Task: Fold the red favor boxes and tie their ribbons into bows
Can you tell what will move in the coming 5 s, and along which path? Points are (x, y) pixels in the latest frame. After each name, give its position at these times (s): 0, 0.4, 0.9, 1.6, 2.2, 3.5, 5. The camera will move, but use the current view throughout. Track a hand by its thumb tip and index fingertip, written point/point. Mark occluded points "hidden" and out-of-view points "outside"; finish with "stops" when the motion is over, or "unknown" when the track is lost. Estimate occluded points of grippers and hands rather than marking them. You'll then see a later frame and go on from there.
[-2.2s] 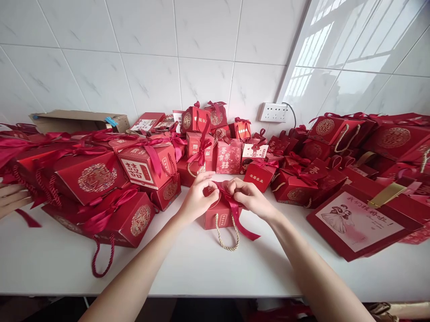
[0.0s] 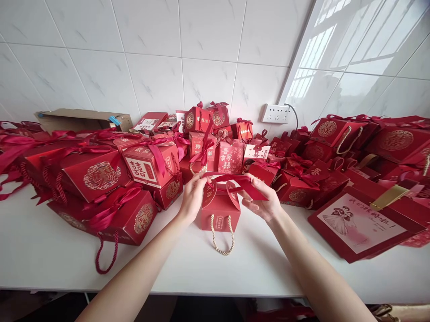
red favor box with ribbon and gold rope handles: (220, 209) (221, 209) (223, 209) (222, 210) (223, 209) (228, 200) (228, 205)
left hand: (205, 178)/(208, 185) (193, 171)/(196, 176) (183, 161)/(188, 168) (184, 173)/(185, 176) (199, 135)/(200, 144) (233, 120)/(232, 131) (221, 142)/(217, 146)
right hand: (251, 180)/(249, 183) (269, 175)/(259, 169) (280, 170)/(284, 163) (291, 170)/(291, 164) (261, 141)/(251, 142) (237, 131)/(240, 144) (284, 136)/(284, 139)

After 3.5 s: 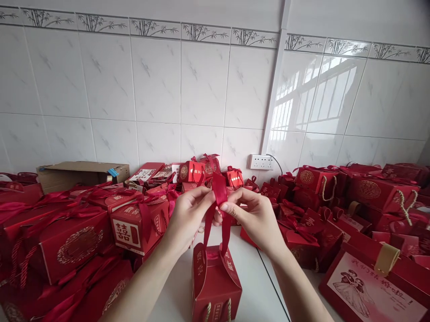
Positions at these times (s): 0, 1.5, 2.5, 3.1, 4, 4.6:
red favor box with ribbon and gold rope handles: (216, 284) (216, 291) (212, 292) (216, 293) (220, 305) (217, 305)
left hand: (218, 191)/(219, 197) (210, 205)/(207, 211) (208, 185)/(210, 191) (224, 196)/(220, 198) (232, 204)/(239, 200) (224, 196)/(222, 202)
right hand: (221, 203)/(226, 211) (262, 208)/(262, 211) (259, 182)/(263, 187) (234, 197)/(237, 204) (241, 198)/(238, 202) (230, 236)/(228, 243)

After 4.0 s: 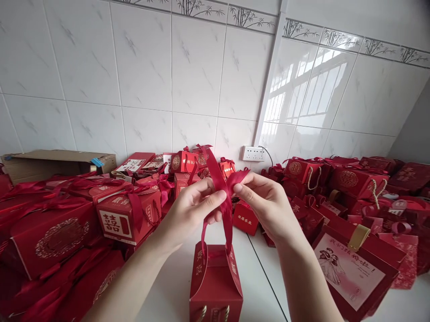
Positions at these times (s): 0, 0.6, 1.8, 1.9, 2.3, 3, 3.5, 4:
left hand: (228, 191)/(235, 187) (219, 184)/(216, 190) (221, 193)/(222, 197) (219, 191)/(219, 195) (221, 189)/(224, 193) (229, 193)/(237, 197) (230, 196)/(237, 201) (228, 196)/(234, 204)
right hand: (237, 185)/(233, 189) (226, 222)/(224, 228) (227, 199)/(219, 194) (225, 202)/(217, 194) (231, 189)/(225, 182) (241, 182)/(248, 163) (243, 180)/(253, 163) (250, 178)/(260, 163)

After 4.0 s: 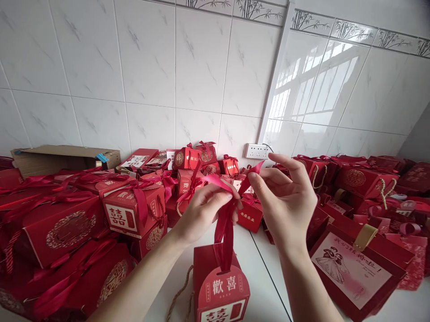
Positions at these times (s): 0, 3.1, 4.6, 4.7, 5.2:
red favor box with ribbon and gold rope handles: (220, 286) (222, 298) outside stops
left hand: (233, 192)/(239, 199) (233, 221)/(233, 223) outside outside (182, 316)/(169, 320)
right hand: (256, 174)/(267, 159) outside (249, 290)/(254, 314) (248, 293)/(253, 314) (252, 302)/(258, 314)

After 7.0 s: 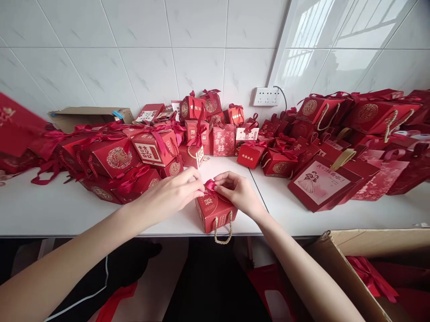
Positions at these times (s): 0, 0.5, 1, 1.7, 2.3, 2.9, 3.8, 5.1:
left hand: (202, 193)/(204, 196) (217, 175)/(217, 177) (206, 187)/(208, 190) (214, 186)/(217, 191) (213, 185)/(216, 192) (210, 184)/(216, 191) (205, 196)/(206, 196) (212, 194)/(213, 195)
right hand: (213, 187)/(214, 182) (214, 188)/(217, 180) (213, 186)/(218, 182) (218, 185)/(219, 185) (220, 194)/(218, 193) (227, 187)/(223, 191) (221, 189)/(235, 205) (233, 181)/(232, 194)

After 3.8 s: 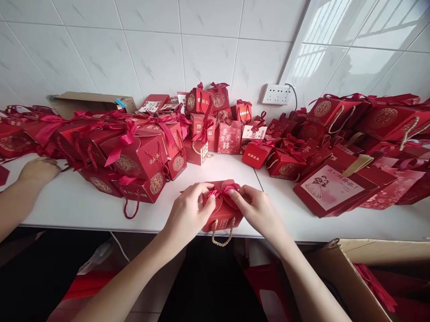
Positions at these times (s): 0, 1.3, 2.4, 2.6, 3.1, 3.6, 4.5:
left hand: (211, 195)/(212, 194) (219, 193)/(219, 194) (223, 196)/(218, 191) (222, 195)/(222, 196) (222, 201)/(222, 203) (221, 194)/(221, 197) (222, 190)/(218, 198)
right hand: (229, 189)/(242, 206) (241, 181)/(237, 194) (219, 174)/(223, 169) (215, 167)/(217, 167) (204, 181)/(212, 185) (233, 196)/(235, 197) (231, 197)/(238, 203)

